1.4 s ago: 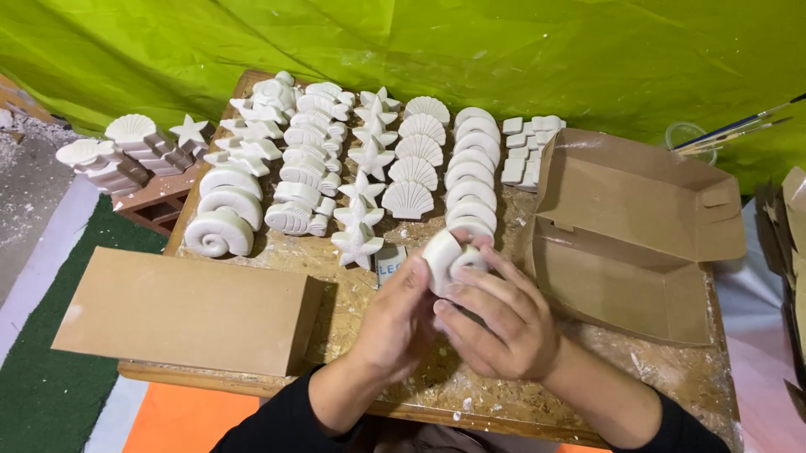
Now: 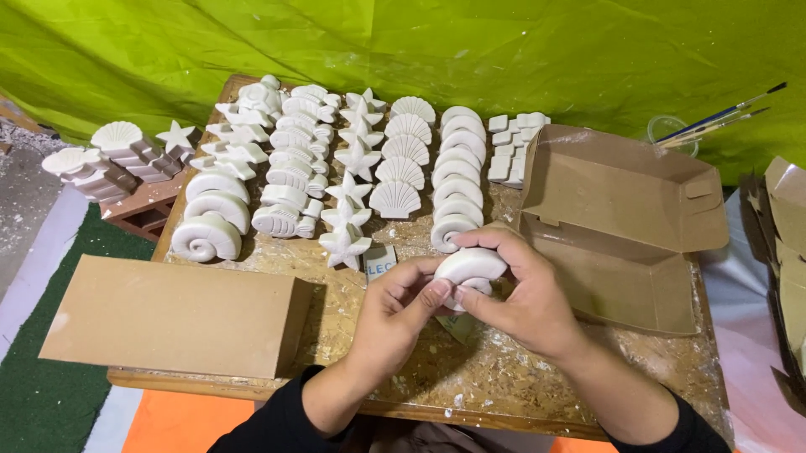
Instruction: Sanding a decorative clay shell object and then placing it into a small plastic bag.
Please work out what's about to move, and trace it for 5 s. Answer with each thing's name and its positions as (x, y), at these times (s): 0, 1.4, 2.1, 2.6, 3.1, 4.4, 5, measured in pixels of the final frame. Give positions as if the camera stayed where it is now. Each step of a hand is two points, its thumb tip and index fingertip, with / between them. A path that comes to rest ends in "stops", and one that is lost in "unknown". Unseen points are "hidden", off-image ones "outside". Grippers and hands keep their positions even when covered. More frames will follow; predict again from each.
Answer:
white spiral clay shell: (469, 273) (462, 282) (470, 267) (461, 289) (449, 273) hidden hidden
left hand: (445, 288)/(455, 263) (456, 303)/(448, 283) (456, 299)/(455, 257) (451, 304)/(455, 274) (444, 298)/(440, 268) unknown
right hand: (457, 296)/(459, 239) (462, 286)/(444, 261) (469, 290)/(486, 259) (470, 304)/(464, 280) (479, 283)/(463, 264) outside outside

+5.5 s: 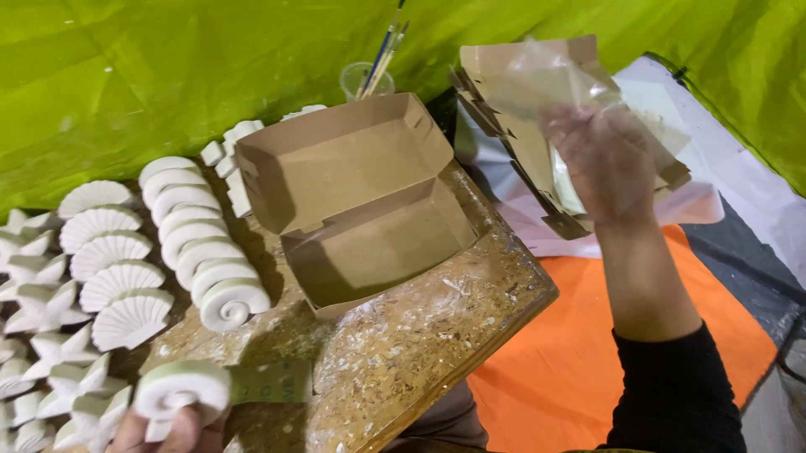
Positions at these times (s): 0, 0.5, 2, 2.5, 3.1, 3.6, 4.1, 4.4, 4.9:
white spiral clay shell: (183, 393) outside outside (169, 425) (193, 412) (266, 412) (256, 439) (268, 421) (277, 418)
small clear plastic bag: (573, 101) (351, 299) (267, 402) (228, 417) (226, 419) (193, 419) (205, 437) (241, 411) (249, 412)
left hand: (189, 401)/(172, 374) outside/(234, 437) outside (180, 450)/(160, 408) (219, 422)/(181, 410) (171, 439)/(145, 440) (158, 449)/(122, 442) (198, 452)/(198, 397) outside/(196, 404)
right hand: (600, 115)/(612, 140) (354, 312)/(334, 337) (259, 385)/(262, 363) (220, 404)/(159, 375) (220, 399)/(186, 390) (272, 387)/(248, 395) (262, 418)/(239, 429) (269, 409)/(258, 408) (274, 408)/(271, 395)

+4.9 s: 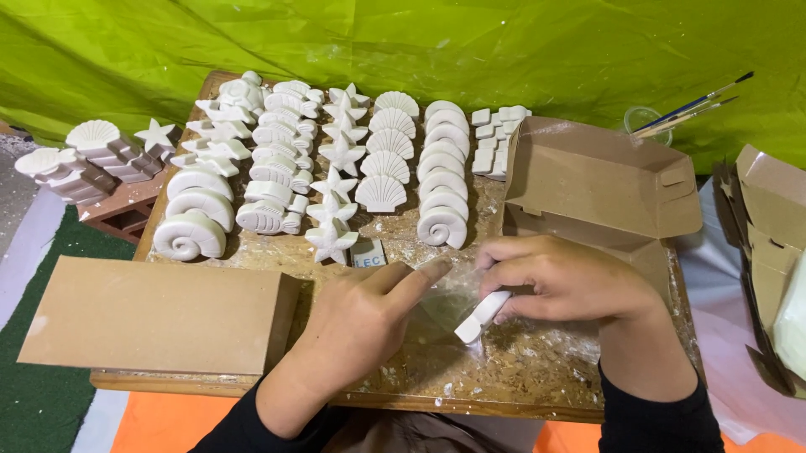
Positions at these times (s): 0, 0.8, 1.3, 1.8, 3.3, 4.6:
white spiral clay shell: (482, 316) (488, 313) (544, 209) (508, 203) (546, 263) hidden
small clear plastic bag: (451, 299) (454, 296) (456, 312) (464, 296) (510, 295) (581, 270)
left hand: (383, 296)/(438, 266) (404, 279)/(410, 282) (424, 273)/(424, 284) (446, 264)/(445, 253) (542, 235)/(541, 228) (579, 257)/(568, 250)
right hand: (494, 306)/(479, 299) (498, 305)/(485, 298) (568, 226)/(549, 177) (492, 227)/(545, 171) (552, 259)/(557, 235) (503, 324)/(497, 298)

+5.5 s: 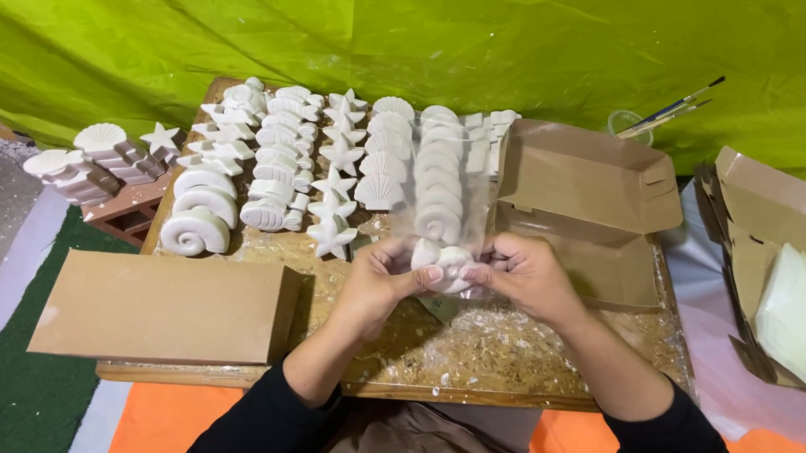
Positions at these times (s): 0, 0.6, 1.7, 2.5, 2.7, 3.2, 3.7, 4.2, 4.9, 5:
white spiral clay shell: (442, 266) (430, 253) (423, 258) (426, 272) (427, 275) (428, 278) (428, 277) (426, 265) hidden hidden
small clear plastic bag: (447, 214) (413, 198) (446, 201) (462, 238) (462, 230) (467, 235) (458, 225) (482, 222) (447, 219) (448, 214)
sandpaper with blue lettering: (435, 306) (435, 306) (435, 306) (435, 306) (435, 306) (435, 306) (435, 306) (435, 306) (435, 306) (419, 287)
left hand: (443, 269)/(436, 245) (427, 252)/(424, 233) (436, 270)/(425, 241) (435, 292)/(439, 263) (434, 293)/(437, 264) (438, 294)/(437, 266) (431, 292)/(431, 257) (437, 282)/(431, 250) (417, 248)/(410, 233) (413, 243)/(406, 228)
right hand: (471, 269)/(470, 257) (451, 238)/(455, 237) (458, 240)/(464, 211) (502, 208)/(485, 196) (527, 237)/(509, 222) (544, 224)/(527, 203) (513, 208)/(512, 100) (483, 250)/(471, 184) (474, 268)/(479, 250) (450, 299)/(453, 284)

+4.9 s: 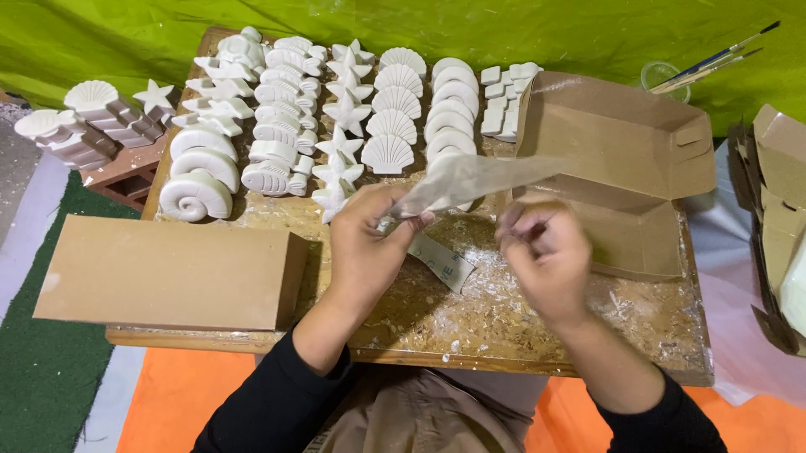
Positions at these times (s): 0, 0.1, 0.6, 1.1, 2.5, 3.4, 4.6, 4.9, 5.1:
small clear plastic bag: (463, 182) (466, 177) (463, 184) (461, 201) (440, 290) (438, 281) (439, 278) (439, 266) (438, 266)
sandpaper with blue lettering: (437, 258) (431, 254) (369, 232) (364, 241) (345, 251) stops
left hand: (431, 214)/(424, 197) (427, 209)/(420, 192) (418, 218)/(402, 196) (418, 226)/(402, 209) (417, 276)/(435, 259) (409, 294)/(424, 286) (403, 304)/(410, 301) (402, 290)/(401, 258) (399, 285)/(399, 264)
right hand: (490, 236)/(498, 216) (464, 267)/(468, 252) (388, 266)/(399, 257) (386, 246)/(388, 230) (478, 290)/(453, 279) (472, 316)/(445, 293) (472, 328)/(462, 315) (474, 299)/(487, 277) (475, 293)/(469, 279)

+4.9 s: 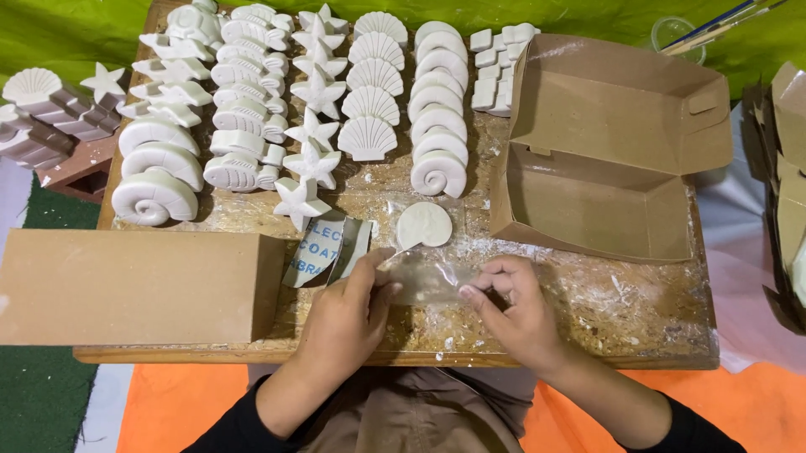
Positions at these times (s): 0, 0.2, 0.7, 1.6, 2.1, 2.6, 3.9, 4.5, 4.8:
white spiral clay shell: (424, 225) (424, 225) (424, 225) (424, 225) (424, 225) (421, 253) (430, 256) (437, 265) (430, 253)
small clear plastic bag: (428, 262) (427, 261) (426, 261) (427, 258) (428, 256) (425, 263) (441, 260) (442, 265) (443, 252)
left hand: (389, 290)/(386, 256) (385, 284)/(384, 262) (377, 286)/(389, 273) (368, 303)/(392, 284) (404, 290)/(407, 289) (403, 289)/(407, 298) (421, 267)/(409, 233) (431, 288)/(419, 252) (424, 260)/(417, 274)
right hand: (467, 296)/(480, 271) (467, 290)/(461, 274) (458, 290)/(451, 272) (446, 315)/(450, 265) (451, 304)/(451, 266) (462, 297)/(455, 295) (462, 253)/(462, 264) (466, 256)/(463, 258) (491, 296)/(480, 296)

